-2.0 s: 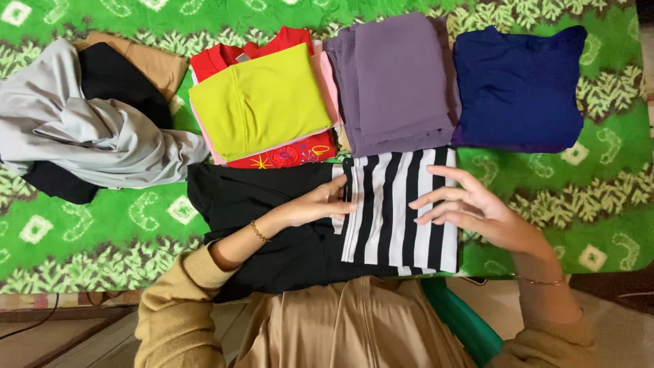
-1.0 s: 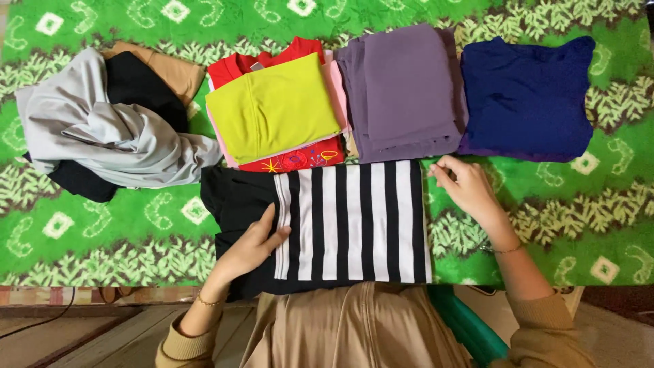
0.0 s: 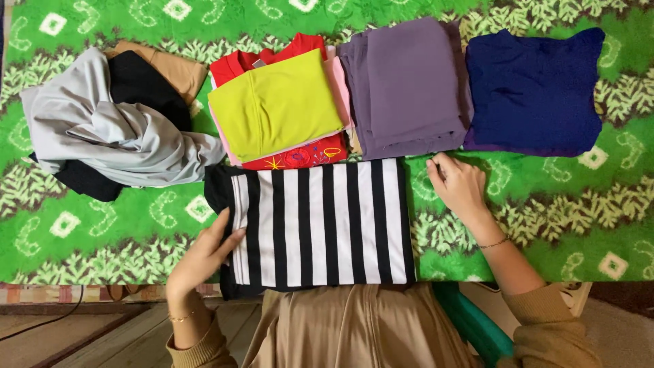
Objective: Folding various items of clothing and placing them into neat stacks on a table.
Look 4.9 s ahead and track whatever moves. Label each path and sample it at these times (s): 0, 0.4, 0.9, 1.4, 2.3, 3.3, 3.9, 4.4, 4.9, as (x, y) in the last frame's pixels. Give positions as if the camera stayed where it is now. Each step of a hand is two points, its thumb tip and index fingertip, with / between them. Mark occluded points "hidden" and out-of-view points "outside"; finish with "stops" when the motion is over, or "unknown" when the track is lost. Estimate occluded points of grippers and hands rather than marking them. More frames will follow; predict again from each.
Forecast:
black and white striped shirt: (312, 227) (311, 228) (315, 225) (374, 219) (403, 213) (357, 220) (350, 221) stops
left hand: (239, 238)/(235, 213) (237, 235)/(225, 208) (323, 235)/(313, 195) (285, 215)/(278, 183) (300, 206)/(299, 179) (334, 225)/(349, 200) (320, 229)/(309, 185) (322, 184)/(321, 172) (318, 169)/(316, 164)
right hand: (429, 163)/(437, 169) (422, 172)/(425, 176) (389, 217)/(397, 192) (454, 202)/(473, 171) (484, 194)/(482, 194) (375, 228)/(368, 193) (388, 191)/(383, 180) (388, 179)/(394, 183) (385, 180)/(391, 184)

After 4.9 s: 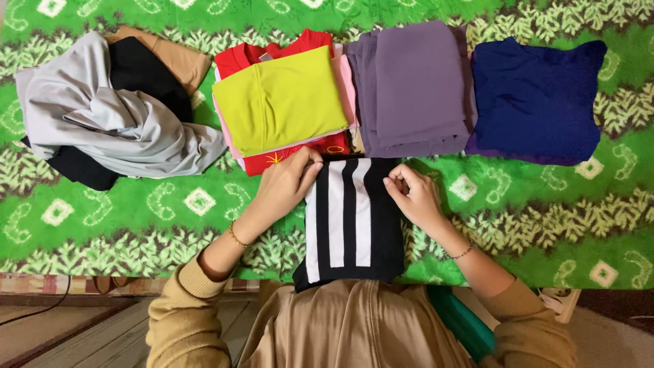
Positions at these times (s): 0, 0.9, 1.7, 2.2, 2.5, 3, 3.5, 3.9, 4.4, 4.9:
black and white striped shirt: (352, 221) (349, 221) (366, 201) (349, 205) (354, 203) (369, 199) (366, 212) (365, 212) (365, 212) (366, 218)
left hand: (320, 167)/(317, 162) (369, 238)/(374, 188) (328, 194)/(351, 236) (317, 176)/(345, 200) (306, 165)/(334, 180) (294, 154)/(320, 161) (313, 191)/(317, 177) (282, 205)/(284, 189) (312, 255)/(308, 256) (302, 259)/(307, 255)
right hand: (385, 181)/(391, 185) (378, 221)/(399, 193) (397, 261)/(399, 231) (405, 275)/(424, 273) (445, 229)/(424, 227) (409, 199)/(421, 182) (417, 186)/(420, 184) (464, 186)/(459, 171) (438, 240)/(439, 236) (443, 253)/(439, 222)

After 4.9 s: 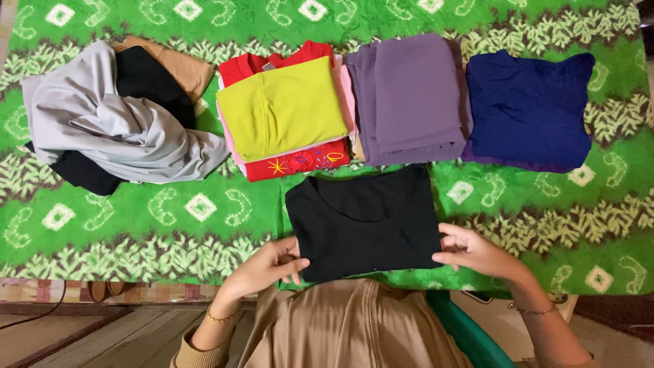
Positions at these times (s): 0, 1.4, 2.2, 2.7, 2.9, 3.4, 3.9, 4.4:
black and white striped shirt: (364, 225) (368, 228) (366, 224) (365, 225) (365, 231) (365, 230) (365, 234) (391, 232)
left hand: (301, 264)/(306, 261) (300, 207)/(298, 199) (369, 237)/(361, 197) (366, 239)/(360, 198) (318, 217)/(314, 186) (315, 221)/(293, 208) (321, 232)/(305, 206) (339, 219)/(337, 186)
right hand: (440, 259)/(435, 229) (438, 197)/(440, 174) (372, 236)/(365, 198) (373, 237)/(364, 200) (406, 218)/(394, 201) (410, 213)/(423, 194) (386, 216)/(419, 188) (436, 217)/(456, 184)

